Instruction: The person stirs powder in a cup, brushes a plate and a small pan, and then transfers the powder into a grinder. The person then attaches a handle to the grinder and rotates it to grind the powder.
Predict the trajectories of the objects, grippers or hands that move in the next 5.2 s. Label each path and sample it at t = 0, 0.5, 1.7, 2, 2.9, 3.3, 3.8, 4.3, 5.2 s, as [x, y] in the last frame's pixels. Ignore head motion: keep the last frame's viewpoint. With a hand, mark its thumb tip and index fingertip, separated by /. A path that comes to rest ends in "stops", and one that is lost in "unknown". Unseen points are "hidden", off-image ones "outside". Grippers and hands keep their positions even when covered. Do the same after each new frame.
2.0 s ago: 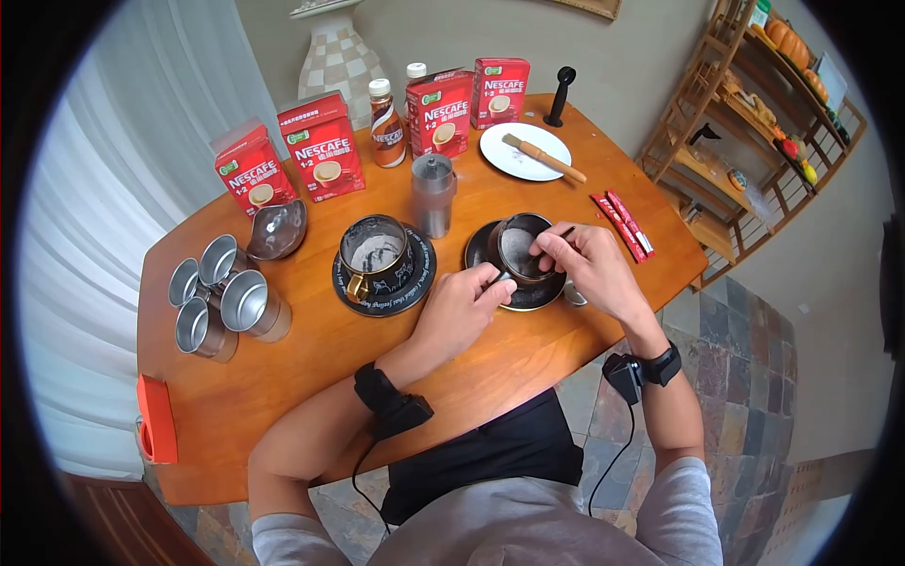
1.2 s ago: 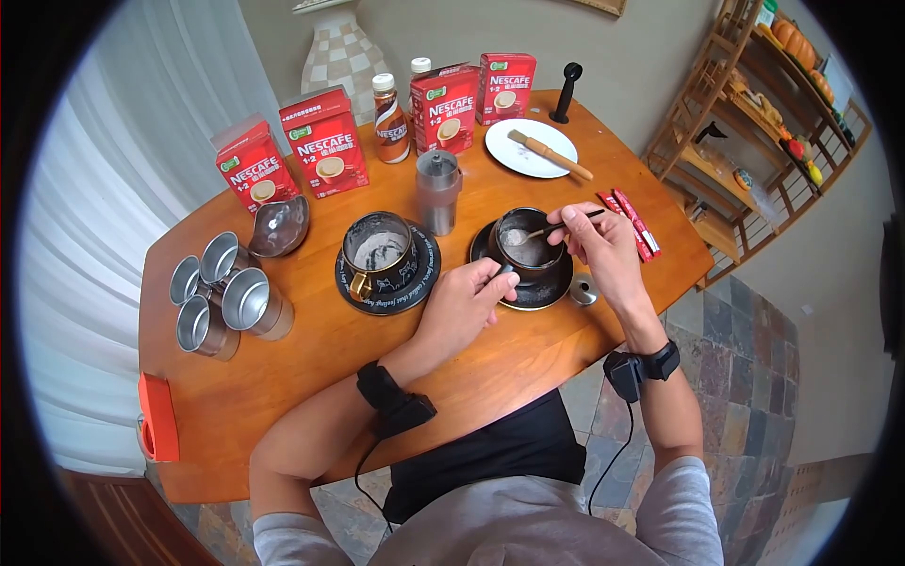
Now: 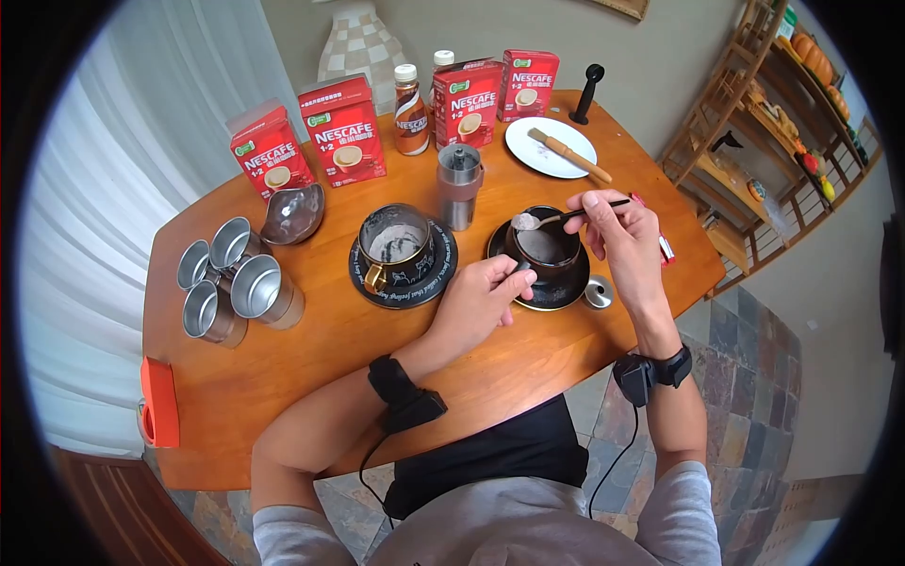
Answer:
small black-handled spoon: [560, 216] [506, 226] [483, 245] [482, 245] [523, 241] [535, 230] [552, 238] stops
right hand: [587, 193]/[567, 206] [521, 204]/[506, 220] [491, 237]/[491, 236] [492, 239]/[491, 235] [532, 229]/[528, 232] [552, 219]/[543, 226] [567, 217]/[558, 231] stops

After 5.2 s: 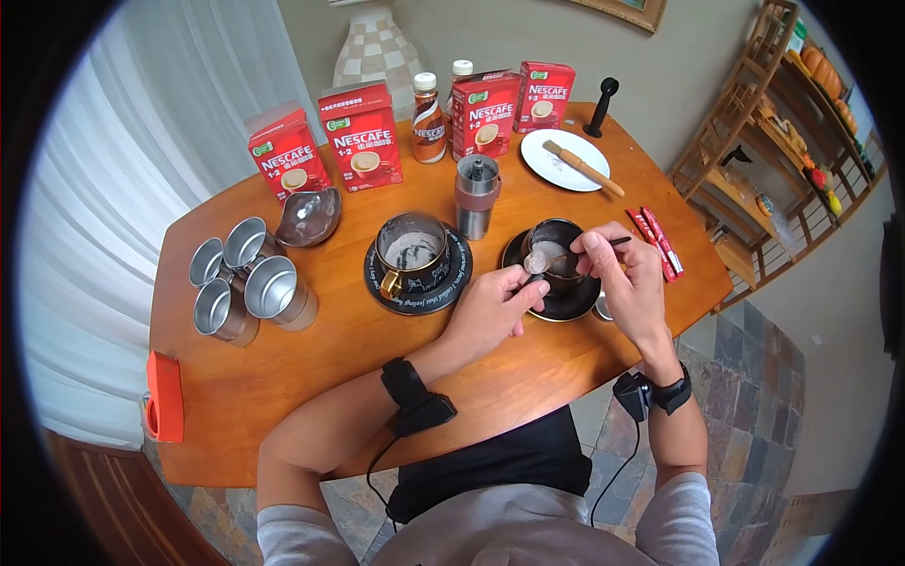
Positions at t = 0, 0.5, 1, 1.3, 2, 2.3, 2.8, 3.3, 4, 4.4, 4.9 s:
left hand: [542, 286]/[540, 291] [544, 286]/[539, 295] [543, 287]/[536, 300] [542, 283]/[537, 301] [542, 282]/[537, 301] [542, 283]/[537, 301] [543, 283]/[536, 301] [541, 285]/[537, 301] [538, 286]/[535, 299] [539, 283]/[525, 291] [545, 238]/[533, 238]
right hand: [586, 237]/[574, 247] [596, 248]/[581, 256] [596, 234]/[580, 248] [600, 228]/[585, 243] [574, 236]/[578, 236] [574, 249]/[575, 245] [590, 263]/[588, 253] [594, 295]/[592, 278] [592, 273]/[592, 266] [587, 268]/[588, 262] [586, 262]/[587, 258]

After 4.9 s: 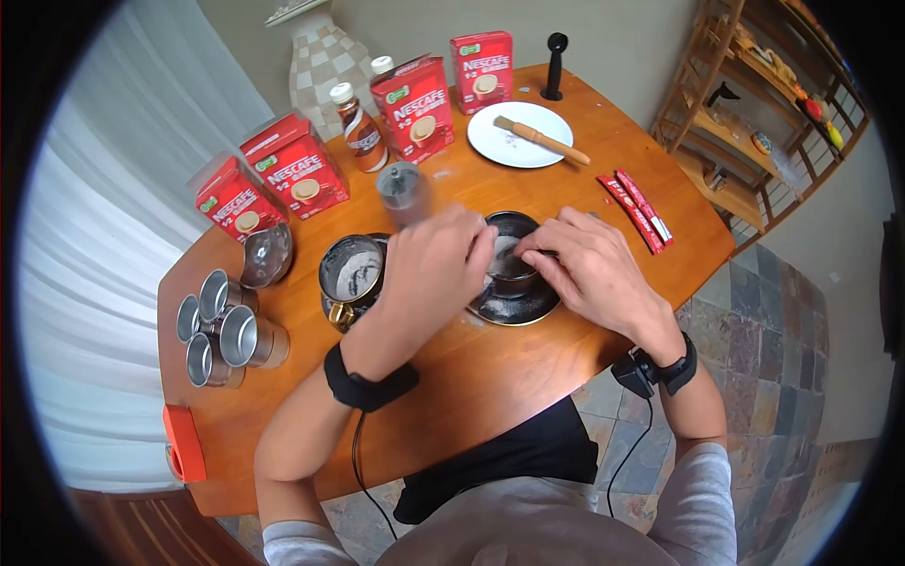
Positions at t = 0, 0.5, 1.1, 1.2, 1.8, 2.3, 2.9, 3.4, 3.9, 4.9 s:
small black-handled spoon: [511, 253] hidden hidden hidden [495, 262] [495, 262] [495, 262] [495, 262] [494, 246] [492, 230]
wooden-handled brush: [542, 140] [542, 140] [542, 140] [542, 140] [542, 140] [542, 140] [537, 138] [538, 140] [577, 134] [552, 285]
left hand: [483, 241]/[470, 242] [491, 230]/[476, 224] [514, 239]/[500, 237] [512, 239]/[498, 237] [507, 234]/[490, 237] [515, 206]/[522, 201] [451, 250]/[451, 242] [480, 313]/[471, 310] [485, 262]/[468, 265] [441, 253]/[446, 253]
right hand: [531, 262]/[534, 256] [526, 242]/[531, 234] [544, 243]/[549, 232] [550, 246]/[557, 231] [596, 247]/[593, 246] [490, 222]/[502, 154] [558, 141]/[568, 133] [563, 146]/[568, 150] [617, 157]/[612, 153] [609, 309]/[607, 286]

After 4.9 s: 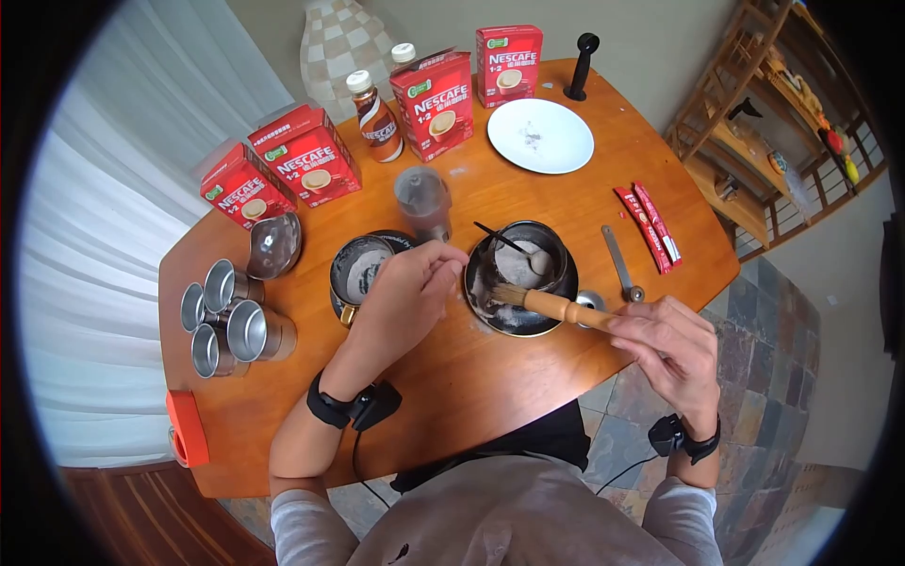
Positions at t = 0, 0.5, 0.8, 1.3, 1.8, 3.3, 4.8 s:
small black-handled spoon: [509, 243] [509, 243] [509, 243] [509, 243] [509, 243] [509, 243] [512, 170]
plain black cup: [525, 260] [525, 260] [525, 260] [525, 260] [525, 260] [525, 260] [526, 184]
wooden-handled brush: [564, 310] [577, 312] [557, 316] [565, 314] [546, 311] [557, 321] [651, 259]
left hand: [458, 266]/[462, 264] [464, 253]/[465, 249] [462, 247]/[462, 244] [469, 245]/[448, 256] [473, 239]/[434, 267] [474, 250]/[460, 257] [511, 212]/[495, 236]
right hand: [616, 342]/[618, 323] [625, 347]/[630, 329] [611, 349]/[613, 333] [621, 347]/[621, 331] [603, 350]/[606, 334] [616, 360]/[619, 347] [681, 309]/[700, 291]

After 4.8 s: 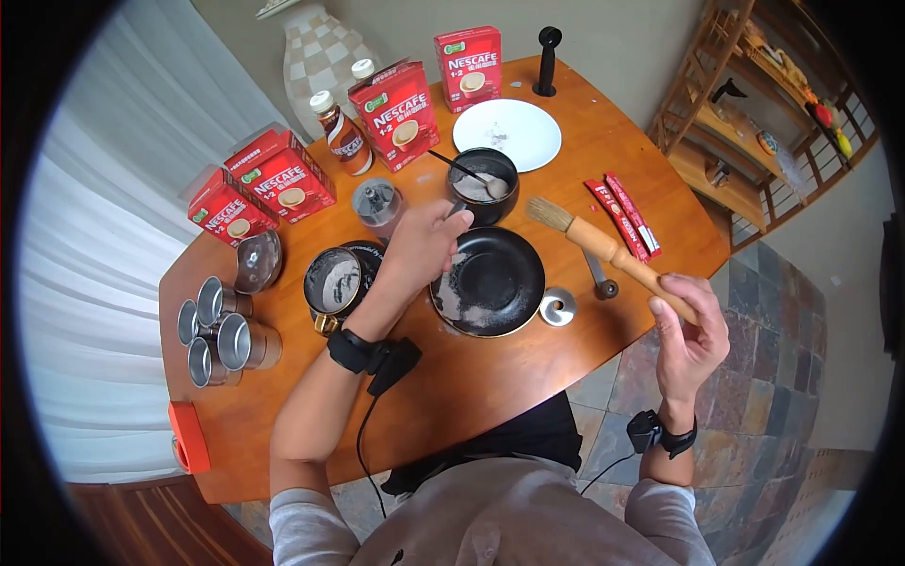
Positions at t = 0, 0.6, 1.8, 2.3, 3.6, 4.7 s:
plain black gold-rimmed saucer: [486, 282] [486, 282] [484, 300] [482, 305] [325, 295] [274, 247]
wooden-handled brush: [609, 250] [605, 255] [558, 283] [536, 291] [342, 338] [343, 273]
left hand: [469, 214]/[455, 239] [467, 212]/[461, 231] [427, 291]/[412, 309] [440, 272]/[429, 283] [284, 311]/[287, 293] [254, 270]/[236, 245]
right hand: [647, 301]/[665, 281] [643, 304]/[659, 283] [598, 316]/[606, 295] [576, 318]/[581, 297] [407, 355]/[379, 336] [386, 293]/[367, 273]

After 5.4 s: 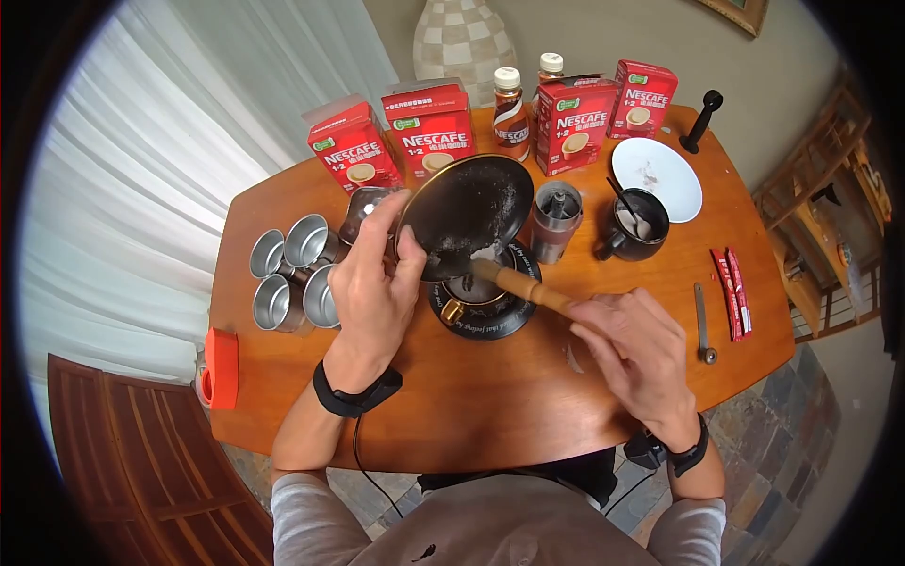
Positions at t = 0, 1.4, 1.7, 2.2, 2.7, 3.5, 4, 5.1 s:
plain black gold-rimmed saucer: [465, 218] [438, 213] [449, 230] [616, 338] [626, 322] [634, 319] stops
wooden-handled brush: [537, 293] [554, 312] [644, 320] [700, 345] [666, 348] [669, 338] [631, 272] [645, 337]
left hand: [408, 231]/[398, 193] [363, 210]/[353, 180] [365, 226]/[359, 198] [565, 320]/[563, 299] [583, 301]/[585, 288] [570, 323]/[561, 331] [619, 375]/[625, 381] [448, 310]/[439, 310]
right hand: [577, 330]/[576, 305] [582, 338]/[584, 316] [666, 356]/[679, 331] [713, 384]/[728, 365] [676, 378]/[692, 359] [682, 379]/[693, 363] [639, 336]/[655, 313] [663, 381]/[675, 363]

